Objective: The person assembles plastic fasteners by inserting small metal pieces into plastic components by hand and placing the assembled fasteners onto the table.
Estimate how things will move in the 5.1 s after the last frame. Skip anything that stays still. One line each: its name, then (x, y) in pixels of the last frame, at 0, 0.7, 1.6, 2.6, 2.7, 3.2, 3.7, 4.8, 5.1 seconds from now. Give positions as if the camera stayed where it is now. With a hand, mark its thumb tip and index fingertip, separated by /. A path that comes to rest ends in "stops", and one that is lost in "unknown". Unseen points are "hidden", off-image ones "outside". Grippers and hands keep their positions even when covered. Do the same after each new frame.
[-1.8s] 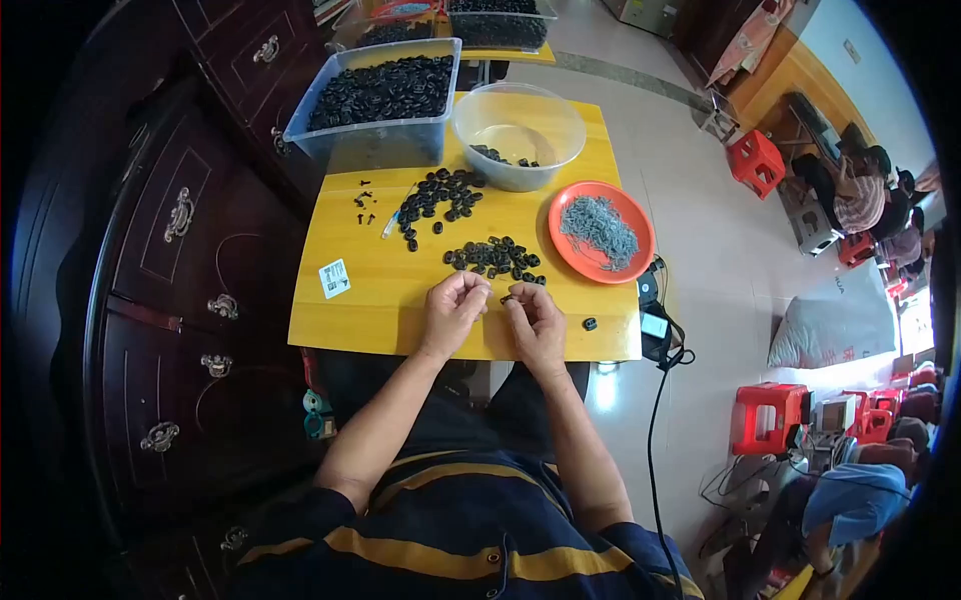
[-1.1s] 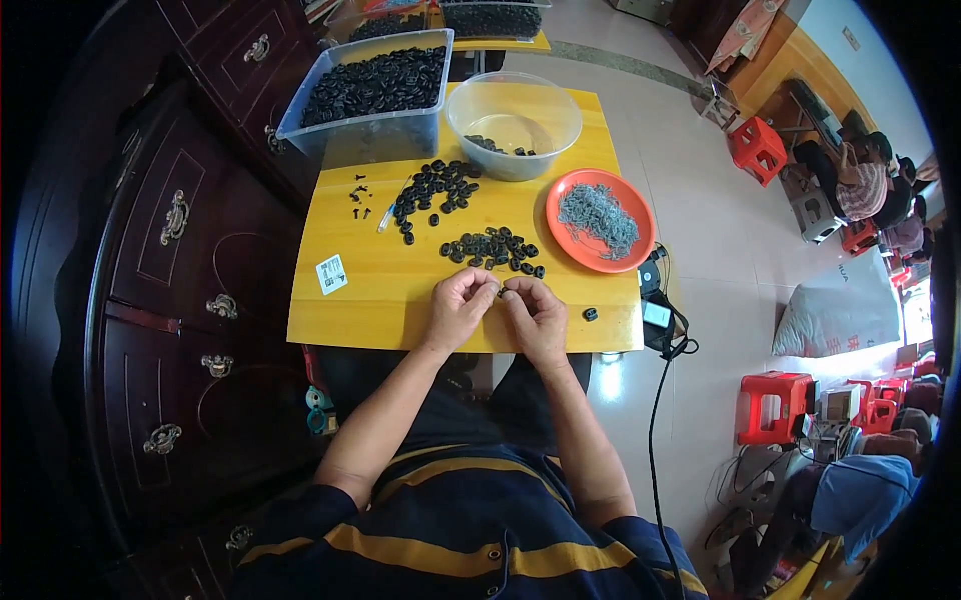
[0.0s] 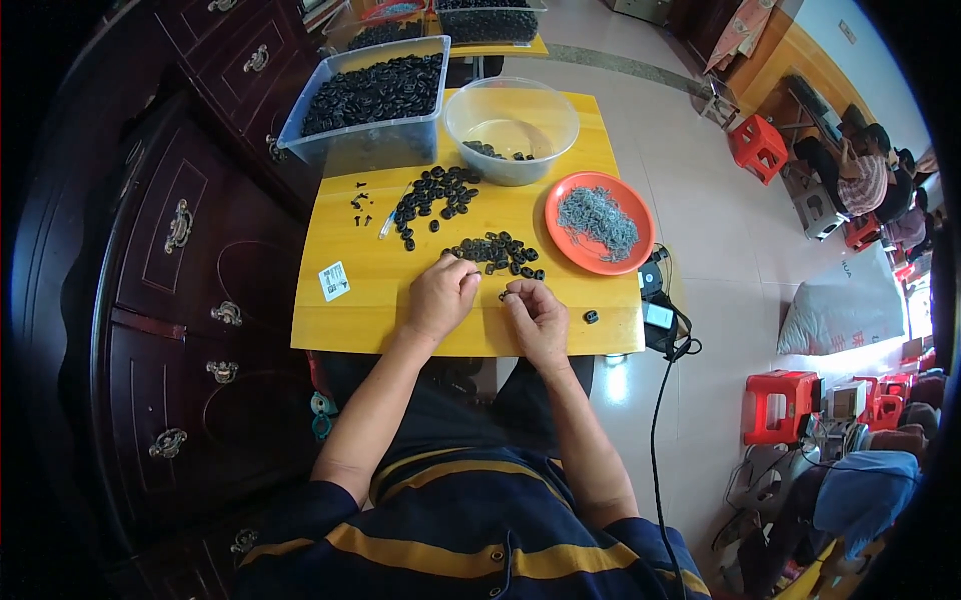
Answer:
black plastic fastener half: hidden (509, 295) (507, 298) (503, 296) (503, 296) (502, 300) (508, 300) (554, 313) (576, 309)
black plastic fastener half: (446, 253) (484, 281) (489, 286) (496, 293) (496, 293) (499, 298) (505, 299) (553, 313) (575, 308)
left hand: (476, 277)/(472, 270) (477, 282)/(483, 276) (485, 287)/(490, 277) (494, 300)/(501, 282) (494, 302)/(502, 283) (498, 308)/(509, 288) (511, 307)/(513, 285) (490, 299)/(489, 284) (500, 279)/(500, 270)

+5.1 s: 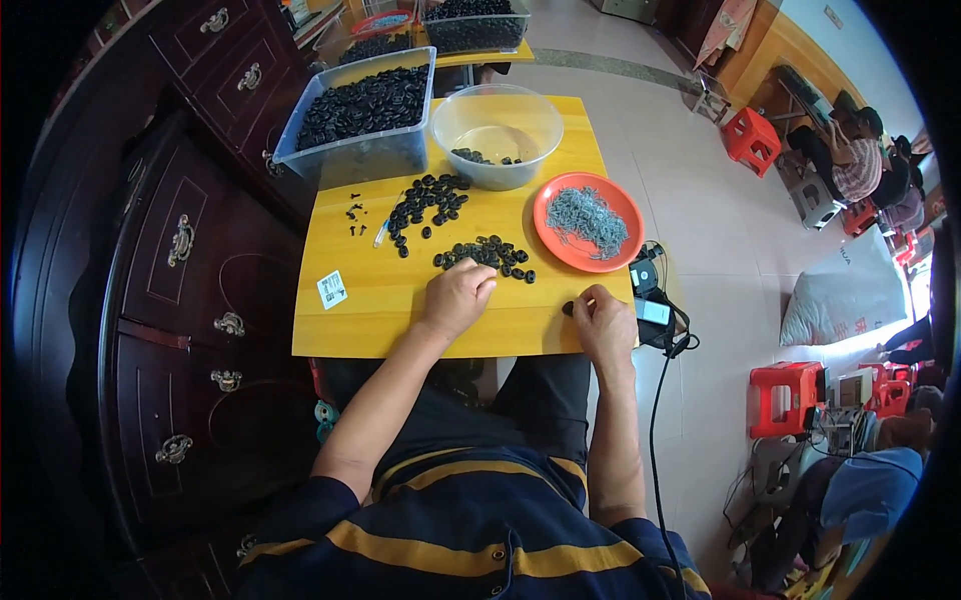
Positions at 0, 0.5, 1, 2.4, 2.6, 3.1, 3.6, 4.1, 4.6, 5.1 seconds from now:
black plastic fastener half: hidden hidden (484, 269) (497, 291) (496, 292) (502, 296) (499, 296) stops
left hand: (493, 282)/(493, 273) (485, 293)/(479, 292) (447, 291)/(446, 287) (483, 295)/(486, 293) (484, 293)/(484, 284) (490, 293)/(489, 282) (468, 288)/(469, 275) (459, 285)/(458, 271) (484, 296)/(481, 282) (483, 297)/(480, 280)
right hand: (581, 302)/(587, 302) (519, 284)/(524, 281) (483, 277)/(489, 271) (502, 295)/(500, 290) (501, 296)/(499, 290) (508, 296)/(508, 285) (489, 293)/(494, 288) (478, 294)/(480, 289) (501, 301)/(500, 295) (498, 299)/(501, 292)

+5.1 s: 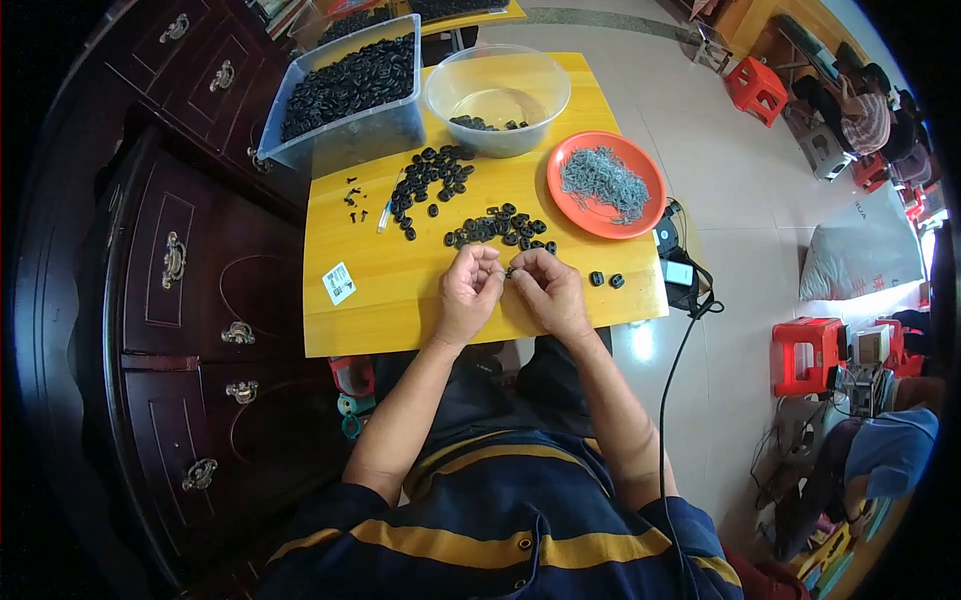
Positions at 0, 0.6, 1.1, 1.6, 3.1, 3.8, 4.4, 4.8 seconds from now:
black plastic fastener half: (510, 271) (509, 274) (527, 276) (552, 265) (541, 271) (562, 252) (533, 276) (526, 280)
left hand: (500, 274)/(496, 256) (502, 275)/(499, 259) (510, 279)/(509, 254) (524, 262)/(526, 241) (511, 265)/(514, 255) (562, 308)/(558, 303) (501, 277)/(503, 262) (507, 284)/(505, 266)
right hand: (517, 275)/(519, 267) (517, 274)/(517, 267) (535, 278)/(535, 272) (557, 265)/(559, 256) (545, 271)/(544, 265) (568, 252)/(572, 244) (537, 273)/(537, 267) (529, 276)/(531, 273)

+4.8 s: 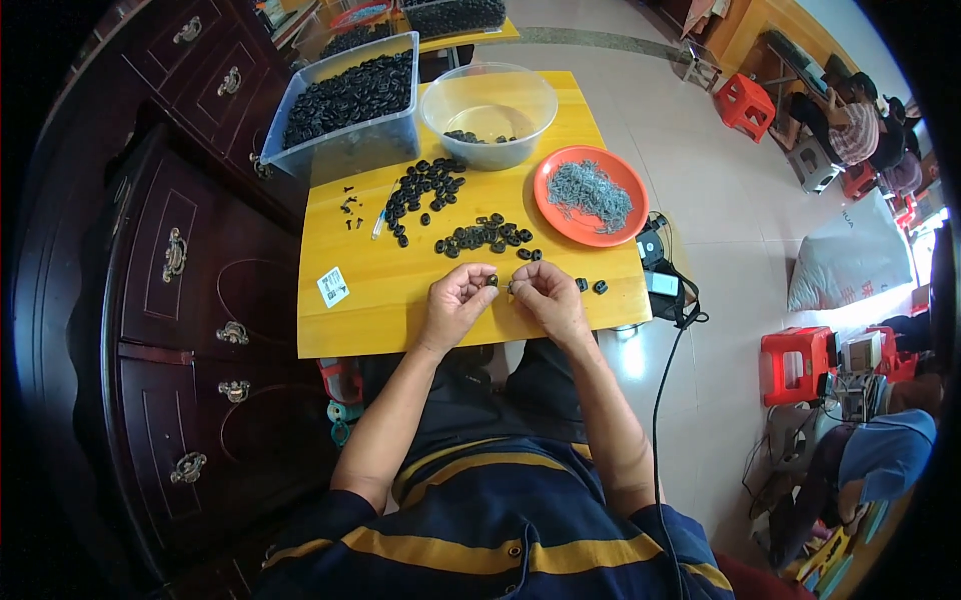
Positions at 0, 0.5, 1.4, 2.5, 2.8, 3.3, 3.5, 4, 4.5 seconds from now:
black plastic fastener half: (512, 286) (507, 287) (512, 283) (546, 287) (575, 282) (569, 292) stops
black plastic fastener half: (493, 280) (500, 286) (509, 283) (545, 287) (574, 282) (568, 291) stops
left hand: (494, 291)/(492, 274) (500, 296)/(499, 278) (513, 295)/(512, 264) (534, 298)/(535, 274) (554, 238)/(555, 230) (565, 217)/(564, 213) (565, 216)/(560, 211) (572, 207)/(567, 203) (520, 273)/(518, 275)
right hand: (515, 283)/(517, 280) (514, 287)/(514, 285) (522, 276)/(517, 283) (557, 282)/(554, 289) (585, 276)/(589, 281) (581, 285)/(584, 285) (561, 289)/(565, 287) (597, 277)/(591, 280) (534, 270)/(522, 280)

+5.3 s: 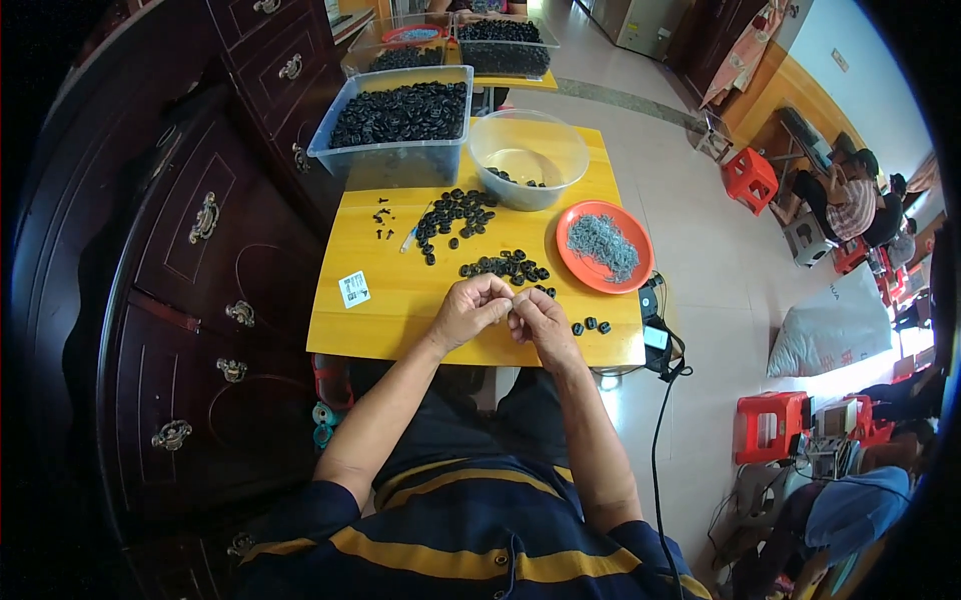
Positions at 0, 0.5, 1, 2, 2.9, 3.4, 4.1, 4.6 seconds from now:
left hand: (507, 304)/(509, 301) (513, 299)/(510, 307) (505, 283)/(507, 294) (507, 290)/(506, 296) (508, 292)/(506, 297) (509, 292)/(506, 296) (513, 296)/(511, 298) (517, 304)/(515, 302)
right hand: (518, 296)/(513, 310) (525, 300)/(521, 312) (536, 292)/(538, 304) (603, 260)/(608, 265) (542, 272)/(545, 270) (538, 276)/(541, 273) (541, 304)/(541, 295) (537, 312)/(537, 302)

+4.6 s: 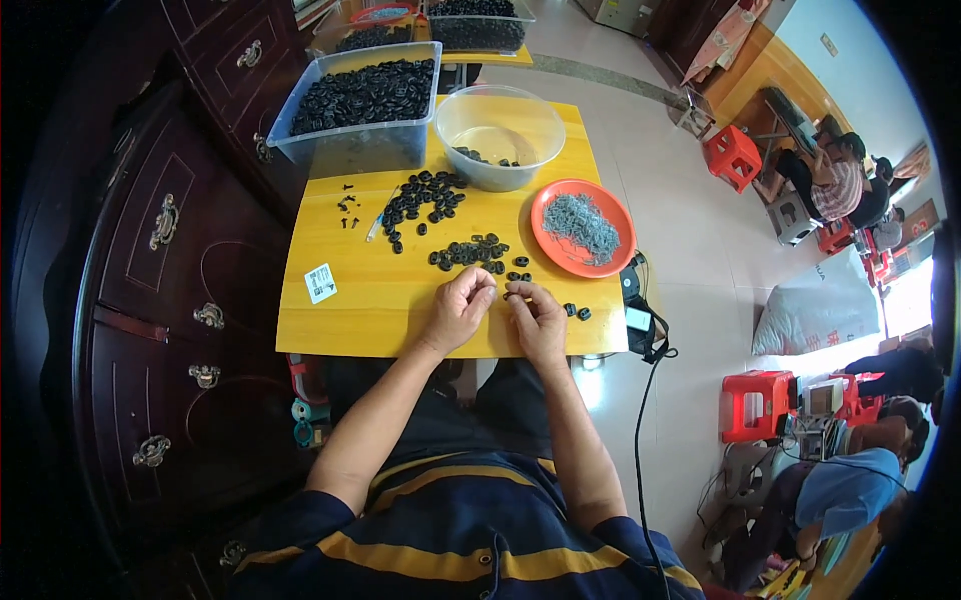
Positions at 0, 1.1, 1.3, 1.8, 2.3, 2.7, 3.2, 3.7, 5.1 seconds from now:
black plastic fastener half: (514, 276) (514, 276) (514, 276) (514, 276) (513, 279) (503, 285) (510, 294) (509, 292) (513, 303)
left hand: (491, 290)/(489, 289) (497, 297)/(493, 294) (497, 298)/(494, 295) (495, 294)/(499, 281) (511, 284)/(512, 276) (500, 279)/(505, 280) (506, 299)/(516, 286) (505, 302)/(513, 284) (516, 312)/(523, 290)
right hand: (512, 299)/(512, 287) (512, 299)/(518, 291) (511, 298)/(518, 292) (524, 301)/(531, 294) (531, 299)/(536, 293) (528, 298)/(531, 293) (526, 299)/(529, 294) (524, 301)/(527, 295) (527, 297)/(519, 305)

